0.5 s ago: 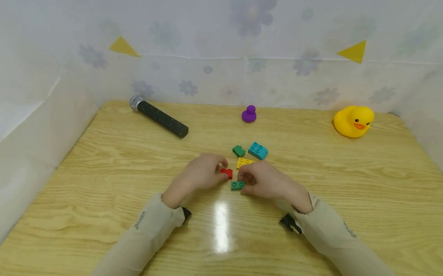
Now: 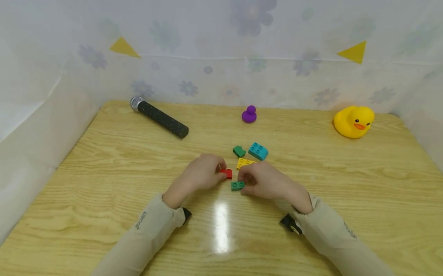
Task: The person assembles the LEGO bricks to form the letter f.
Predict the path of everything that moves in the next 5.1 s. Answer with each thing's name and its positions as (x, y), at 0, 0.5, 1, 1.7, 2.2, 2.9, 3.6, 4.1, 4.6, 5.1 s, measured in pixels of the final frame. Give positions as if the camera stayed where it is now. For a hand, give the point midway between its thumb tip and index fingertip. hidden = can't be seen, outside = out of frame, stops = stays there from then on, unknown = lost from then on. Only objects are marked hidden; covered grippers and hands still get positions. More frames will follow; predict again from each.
red LEGO brick: (226, 174) (225, 175) (224, 175) (223, 171) (229, 169) (237, 177) (237, 180) (237, 181) stops
left hand: (229, 173) (227, 176) (227, 177) (224, 175) (230, 172) (238, 182) (235, 183) (235, 185) (237, 188) (236, 189)
right hand: (243, 188) (243, 188) (243, 188) (242, 187) (245, 175) (243, 180) (243, 182) (243, 184) (245, 186) (246, 187)

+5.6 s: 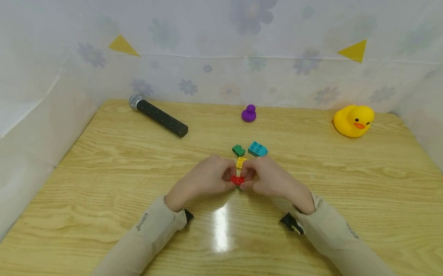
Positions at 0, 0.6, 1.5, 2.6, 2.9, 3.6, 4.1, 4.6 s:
red LEGO brick: (237, 181) (234, 178) (232, 177) (232, 177) (231, 176) (230, 173) (230, 178) (231, 180)
long yellow LEGO brick: (242, 163) (242, 163) (248, 164) (250, 169) (249, 164) (246, 158) (240, 168) (238, 171)
right hand: (244, 185) (240, 187) (253, 169) (254, 172) (252, 166) (248, 160) (243, 169) (240, 173)

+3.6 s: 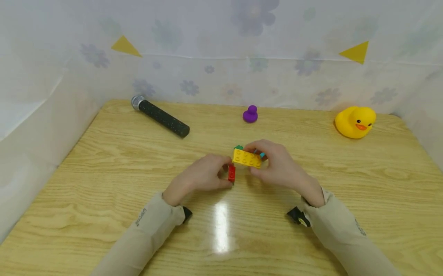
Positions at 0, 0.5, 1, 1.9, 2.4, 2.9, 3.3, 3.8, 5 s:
long yellow LEGO brick: (247, 159) (241, 169) (239, 172) (241, 168) (241, 167) (241, 169) (241, 169) (240, 170) (237, 172)
left hand: (234, 179) (235, 179) (236, 180) (238, 171) (239, 171) (239, 172) (239, 172) (240, 173) (237, 176)
right hand: (249, 160) (244, 170) (241, 173) (244, 171) (244, 170) (243, 171) (243, 172) (242, 171) (241, 151)

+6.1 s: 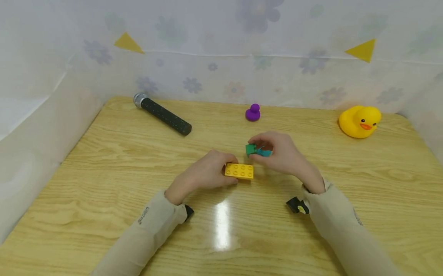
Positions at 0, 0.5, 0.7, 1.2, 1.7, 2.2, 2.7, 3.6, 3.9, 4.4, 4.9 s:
small green LEGO brick: (251, 150) (253, 150) (252, 149) (250, 153) (242, 161) (238, 165) stops
right hand: (252, 149) (253, 151) (251, 150) (249, 154) (241, 163) (238, 167) (237, 166) (237, 168) (237, 169) (239, 170) (262, 146)

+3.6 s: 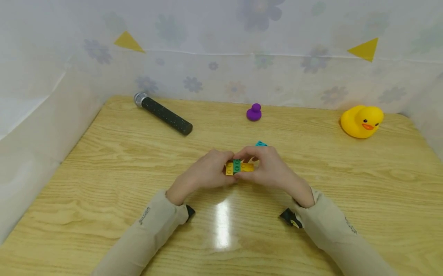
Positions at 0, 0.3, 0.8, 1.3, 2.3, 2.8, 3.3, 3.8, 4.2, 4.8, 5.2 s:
turquoise LEGO brick: (261, 144) (261, 144) (261, 144) (261, 144) (262, 155) (263, 157) (264, 156) (264, 148) (262, 144) (256, 143) (250, 151)
right hand: (237, 168) (237, 169) (239, 170) (263, 146) (264, 156) (266, 162) (267, 160) (265, 147) (262, 145) (256, 144) (250, 154)

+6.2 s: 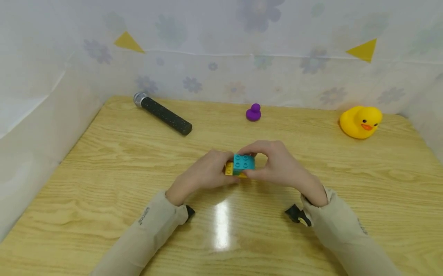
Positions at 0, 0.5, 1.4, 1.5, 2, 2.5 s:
long yellow LEGO brick: (230, 169) (230, 169) (237, 163) (236, 163) (244, 170) (245, 169)
left hand: (240, 172) (242, 172) (245, 164) (245, 164) (246, 161) (247, 160)

